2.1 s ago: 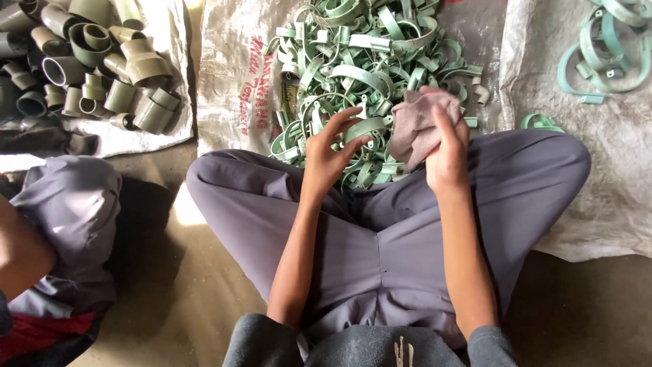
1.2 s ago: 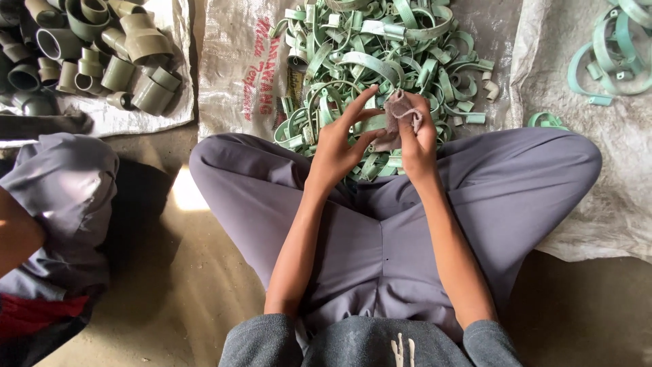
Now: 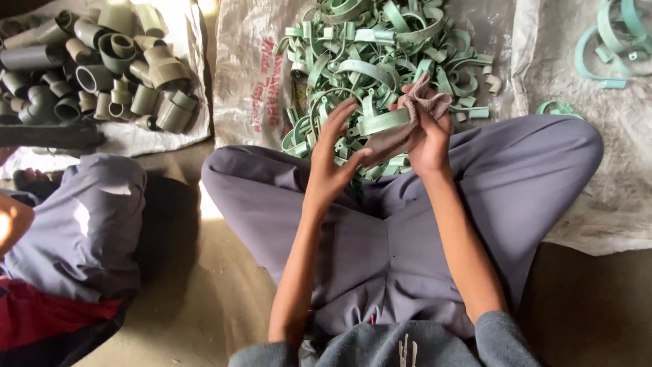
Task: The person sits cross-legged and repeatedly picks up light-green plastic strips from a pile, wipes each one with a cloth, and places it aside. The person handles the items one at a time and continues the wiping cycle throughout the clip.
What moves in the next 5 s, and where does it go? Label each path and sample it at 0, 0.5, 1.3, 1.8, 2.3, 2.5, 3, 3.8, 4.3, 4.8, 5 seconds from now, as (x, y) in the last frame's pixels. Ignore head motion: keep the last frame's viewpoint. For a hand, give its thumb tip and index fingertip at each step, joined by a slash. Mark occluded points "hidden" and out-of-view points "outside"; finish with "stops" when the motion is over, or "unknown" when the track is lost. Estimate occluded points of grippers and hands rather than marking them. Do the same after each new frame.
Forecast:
light-green curved plastic strip: (385, 122) (367, 125) (361, 134) (355, 134) (359, 133) (368, 132) (349, 137) (360, 132) (362, 133) (357, 136) (361, 132)
pinkish-brown cloth: (410, 121) (422, 107) (393, 123) (386, 128) (389, 126) (389, 125) (375, 112) (380, 113) (368, 114) (359, 116) (368, 141)
left hand: (373, 145)/(355, 102) (351, 140)/(351, 125) (349, 138)/(343, 124) (344, 137)/(338, 120) (350, 139)/(345, 122) (352, 142)/(349, 125) (348, 139)/(343, 122) (354, 140)/(347, 122) (354, 141)/(348, 125) stops
right hand: (417, 100)/(410, 87) (433, 97)/(433, 79) (386, 117)/(381, 107) (385, 122)/(371, 121) (391, 116)/(375, 113) (401, 112)/(392, 102) (363, 136)/(341, 122) (375, 124)/(357, 107) (385, 124)/(366, 110) (376, 128)/(357, 109) (382, 127)/(365, 108)

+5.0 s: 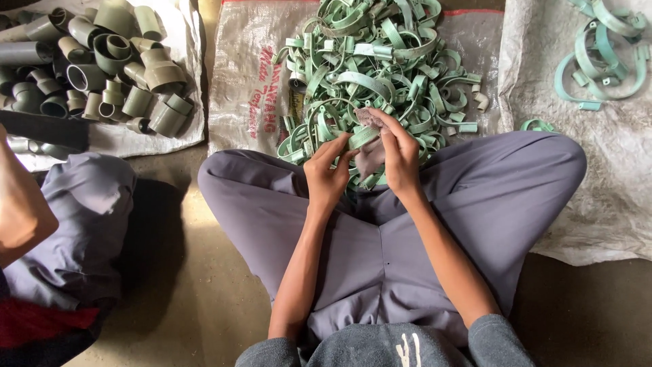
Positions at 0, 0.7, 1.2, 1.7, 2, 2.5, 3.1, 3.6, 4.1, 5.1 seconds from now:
light-green curved plastic strip: (364, 138) (371, 143) (370, 128) (345, 144) (352, 138) (350, 145) (352, 142) (357, 154) (354, 152) (365, 147)
pinkish-brown cloth: (371, 146) (383, 151) (381, 153) (356, 144) (379, 126) (364, 135) (377, 133) (398, 139) (401, 135) (390, 127)
left hand: (351, 147)/(348, 131) (360, 152)/(357, 137) (343, 142)/(342, 121) (353, 150)/(344, 124) (355, 152)/(349, 123) (354, 151)/(353, 128) (354, 153)/(352, 128) (356, 153)/(357, 131) (357, 151)/(358, 132) (364, 159)/(364, 136)
right hand: (385, 132)/(369, 114) (388, 127)/(370, 116) (396, 125)/(388, 107) (361, 144)/(347, 134) (388, 134)/(381, 118) (370, 141)/(354, 135) (383, 127)/(374, 122) (370, 145)/(353, 153) (369, 143)/(348, 154) (397, 120)/(386, 128)

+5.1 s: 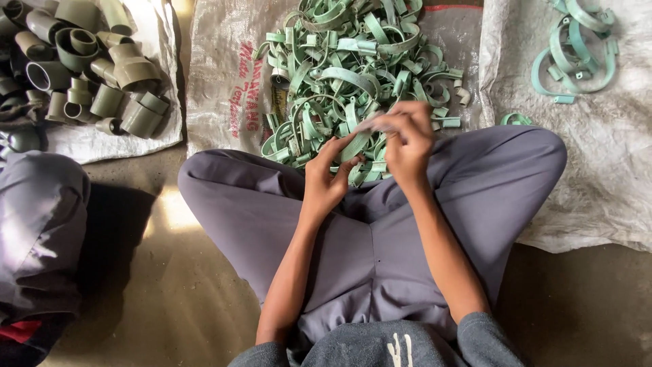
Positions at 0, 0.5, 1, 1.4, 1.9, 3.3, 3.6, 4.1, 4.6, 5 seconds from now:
light-green curved plastic strip: (356, 144) (347, 136) (339, 129) (341, 129) (337, 126) (343, 137) (339, 138) (342, 138) (338, 141) (333, 153)
pinkish-brown cloth: (380, 122) (407, 112) (376, 127) (377, 129) (399, 124) (379, 132) (375, 137) (375, 139) (371, 141) (394, 139)
left hand: (355, 156)/(354, 132) (347, 149)/(345, 126) (332, 143)/(334, 122) (336, 146)/(335, 124) (325, 141)/(329, 120) (342, 151)/(337, 126) (338, 151)/(334, 127) (342, 152)/(338, 127) (341, 152)/(337, 128) (315, 153)/(328, 134)
right hand: (387, 115)/(376, 123) (410, 100)/(405, 104) (378, 115)/(372, 121) (380, 116)/(371, 125) (410, 105)/(406, 108) (382, 125)/(370, 123) (376, 127)/(364, 129) (381, 127)/(366, 130) (380, 126)/(365, 130) (392, 116)/(386, 116)

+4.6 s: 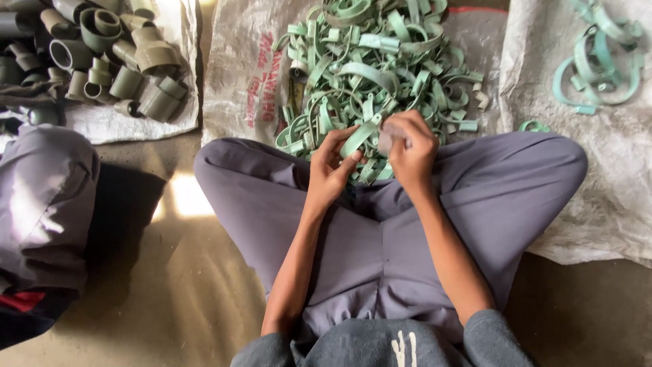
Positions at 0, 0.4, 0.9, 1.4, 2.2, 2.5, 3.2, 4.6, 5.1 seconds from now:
light-green curved plastic strip: (358, 137) (352, 148) (345, 171) (342, 168) (343, 162) (344, 161) (346, 159) (350, 167) (372, 197)
pinkish-brown cloth: (389, 139) (413, 138) (377, 168) (361, 172) (359, 172) (360, 168) (357, 183) (366, 180) (395, 170)
left hand: (359, 148)/(357, 123) (335, 147)/(348, 129) (333, 149)/(360, 152) (344, 150)/(362, 169) (339, 139)/(361, 150) (345, 141)/(364, 145) (344, 138)/(365, 146) (342, 138)/(367, 151) (370, 172)/(386, 170)
right hand: (400, 124)/(384, 128) (413, 115)/(407, 114) (362, 160)/(356, 158) (358, 157)/(348, 168) (373, 165)/(349, 164) (376, 158)/(352, 163) (367, 165)/(346, 180) (374, 162)/(353, 180) (400, 150)/(386, 166)

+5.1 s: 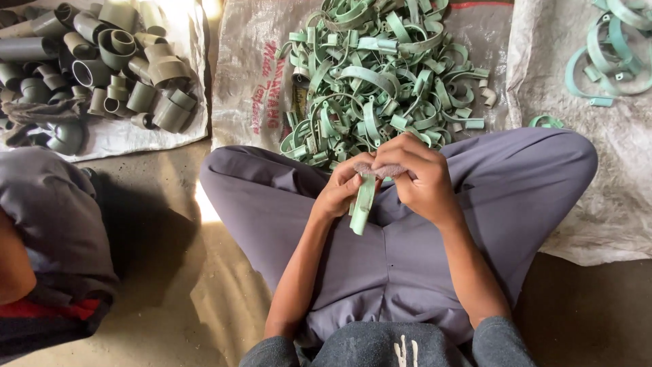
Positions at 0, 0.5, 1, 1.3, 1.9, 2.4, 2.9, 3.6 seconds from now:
pinkish-brown cloth: (382, 171) (369, 176) (369, 178) (371, 191) (374, 171) (372, 184) (377, 178) (381, 186)
left hand: (362, 174)/(380, 172) (349, 167)/(367, 166) (354, 165)/(369, 168) (356, 166)/(370, 170) (353, 158)/(367, 165) stops
right hand: (388, 152)/(372, 168) (389, 156)/(364, 174) (389, 159)/(359, 175) (383, 169)/(358, 191) (393, 154)/(359, 167) (388, 163)/(359, 184) (391, 161)/(364, 178) (386, 170)/(366, 191)

